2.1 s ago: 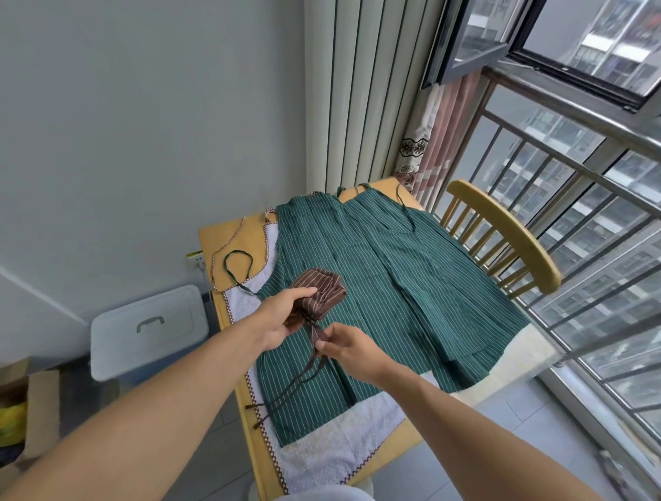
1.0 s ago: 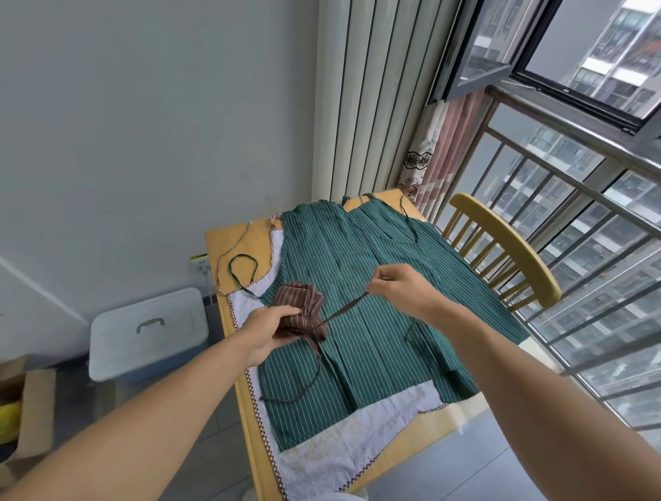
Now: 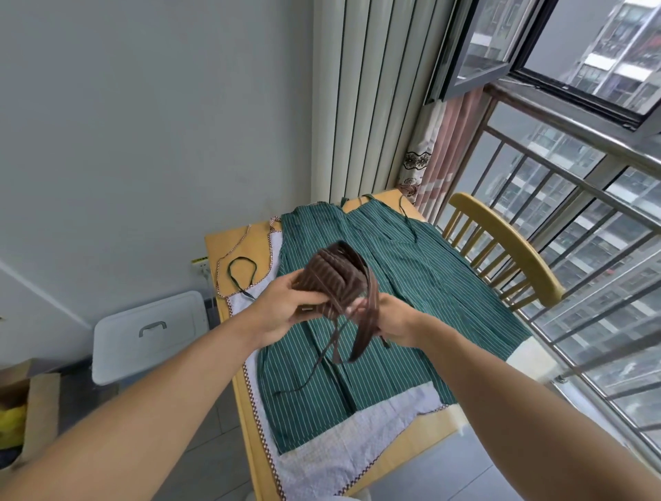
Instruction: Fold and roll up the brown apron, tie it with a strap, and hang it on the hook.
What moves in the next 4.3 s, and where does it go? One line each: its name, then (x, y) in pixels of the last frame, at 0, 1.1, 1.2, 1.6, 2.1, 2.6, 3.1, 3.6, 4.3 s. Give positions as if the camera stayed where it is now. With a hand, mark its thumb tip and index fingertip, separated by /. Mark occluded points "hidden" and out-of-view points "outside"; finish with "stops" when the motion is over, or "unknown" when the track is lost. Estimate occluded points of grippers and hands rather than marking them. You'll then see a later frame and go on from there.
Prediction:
brown striped apron: (334, 279) (321, 300) (319, 298) (318, 304) (338, 347) (332, 327) (349, 361) (317, 433) (332, 324)
left hand: (328, 300)/(331, 281) (318, 304)/(318, 307) (314, 301)/(314, 304) (317, 309)/(315, 312) (326, 356)/(339, 340) (322, 338)/(328, 327) (332, 366)/(351, 361) (294, 423)/(338, 414) (322, 334)/(322, 326)
right hand: (345, 311)/(343, 323) (357, 332)/(360, 340) (359, 326)/(360, 336) (353, 305)/(361, 313) (340, 313)/(352, 308) (360, 278)/(363, 285) (371, 357)/(381, 363) (359, 312)/(374, 322) (345, 287)/(356, 297)

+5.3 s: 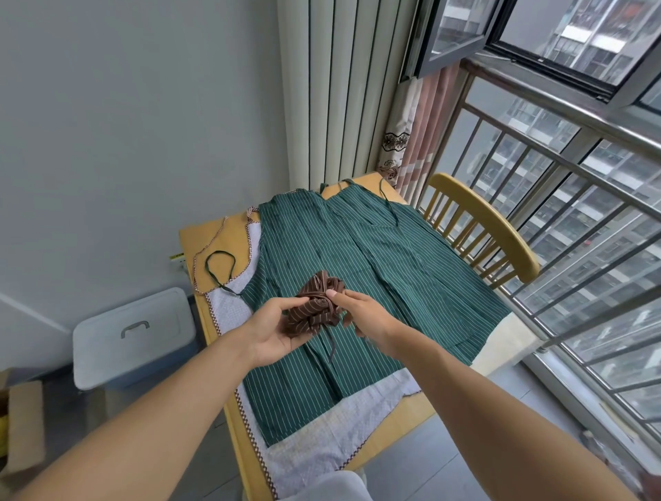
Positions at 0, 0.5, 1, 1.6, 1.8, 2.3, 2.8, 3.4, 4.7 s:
brown striped apron: (316, 306) (312, 304) (324, 303) (303, 315) (305, 309) (300, 314) (314, 338) (321, 384) (323, 386)
left hand: (311, 304)/(320, 311) (298, 303)/(317, 318) (308, 295)/(317, 304) (311, 299)/(299, 302) (310, 291)/(305, 302) (298, 307)/(304, 313) (303, 322)/(304, 321) (312, 384)/(302, 383) (323, 391)/(327, 394)
right hand: (330, 290)/(325, 306) (319, 316)/(325, 299) (334, 295)/(330, 300) (303, 325)/(318, 319) (294, 335)/(315, 321) (328, 309)/(321, 298) (342, 320)/(334, 315) (336, 373)/(333, 379) (328, 390)/(320, 387)

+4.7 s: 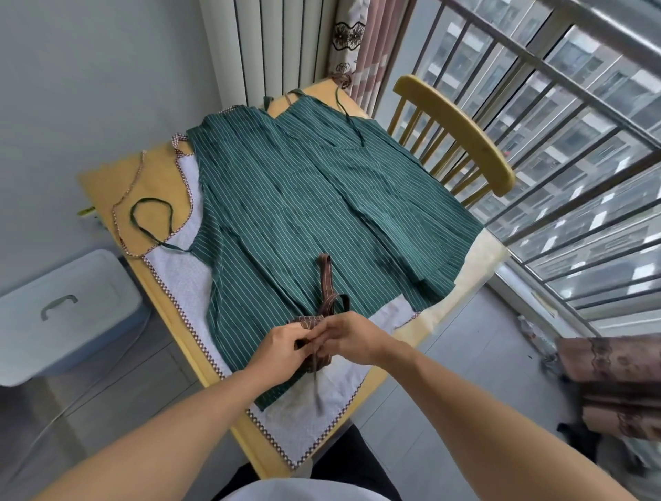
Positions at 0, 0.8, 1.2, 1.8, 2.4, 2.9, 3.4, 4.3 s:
left hand: (315, 343)/(320, 345) (316, 341)/(317, 343) (313, 339)/(313, 342) (309, 333)/(309, 335) (312, 356)/(305, 343) (305, 352)/(304, 340) (301, 357)/(303, 340) (309, 358)/(310, 343)
right hand: (323, 343)/(313, 342) (311, 355)/(321, 350) (314, 328)/(318, 329) (325, 337)/(321, 338) (311, 335)/(311, 341) (312, 338)/(312, 344) (315, 348)/(311, 353) (322, 349)/(324, 354)

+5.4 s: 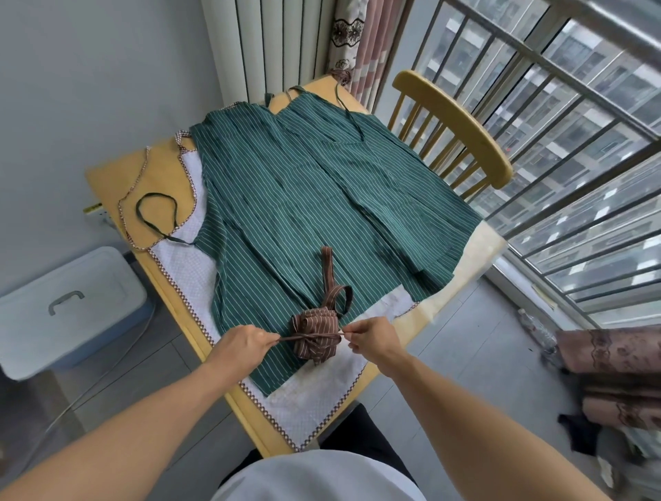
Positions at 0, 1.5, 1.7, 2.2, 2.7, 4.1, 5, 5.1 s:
left hand: (276, 341)/(280, 332) (294, 328)/(297, 318) (302, 321)/(279, 341) (306, 303)/(303, 320) (293, 304)/(303, 315) (324, 310)/(322, 319) (310, 310)/(315, 319) (309, 311)/(315, 317)
right hand: (347, 334)/(344, 335) (314, 323)/(315, 303) (318, 322)/(328, 311) (335, 312)/(335, 315) (339, 315)/(337, 317) (320, 323)/(326, 311) (324, 322)/(330, 327) (319, 327)/(325, 332)

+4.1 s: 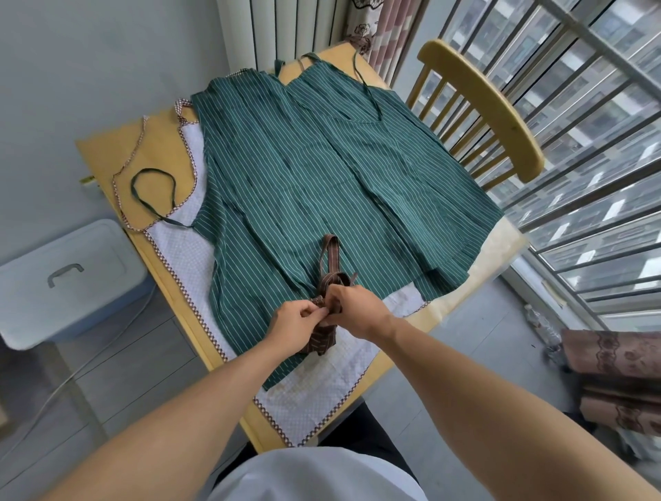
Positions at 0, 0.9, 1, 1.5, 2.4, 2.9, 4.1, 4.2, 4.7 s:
left hand: (329, 308)/(326, 318) (314, 307)/(319, 316) (313, 308)/(319, 315) (299, 325)/(317, 325) (311, 323)/(312, 317) (309, 330)/(300, 321) (305, 319)/(300, 330) (305, 319)/(300, 331) (303, 325)/(290, 337)
right hand: (324, 321)/(330, 309) (328, 321)/(334, 326) (323, 326)/(328, 331) (329, 324)/(324, 321) (318, 327)/(314, 315) (302, 313)/(307, 320) (346, 306)/(345, 322) (347, 307)/(347, 323) (349, 306)/(352, 315)

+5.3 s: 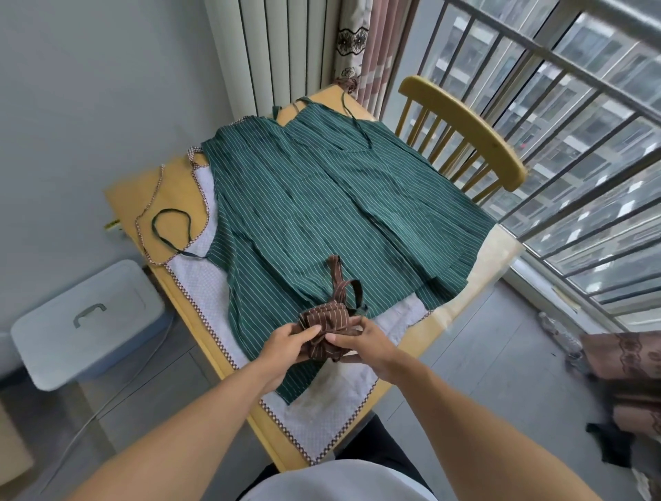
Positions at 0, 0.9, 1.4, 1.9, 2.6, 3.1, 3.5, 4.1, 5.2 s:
brown striped apron: (325, 330) (338, 355) (490, 376) outside outside outside hidden hidden hidden
left hand: (320, 327)/(317, 331) (323, 332)/(334, 353) (490, 360)/(514, 395) outside outside outside unknown
right hand: (327, 340)/(341, 328) (388, 329)/(366, 346) (545, 400)/(533, 401) outside unknown

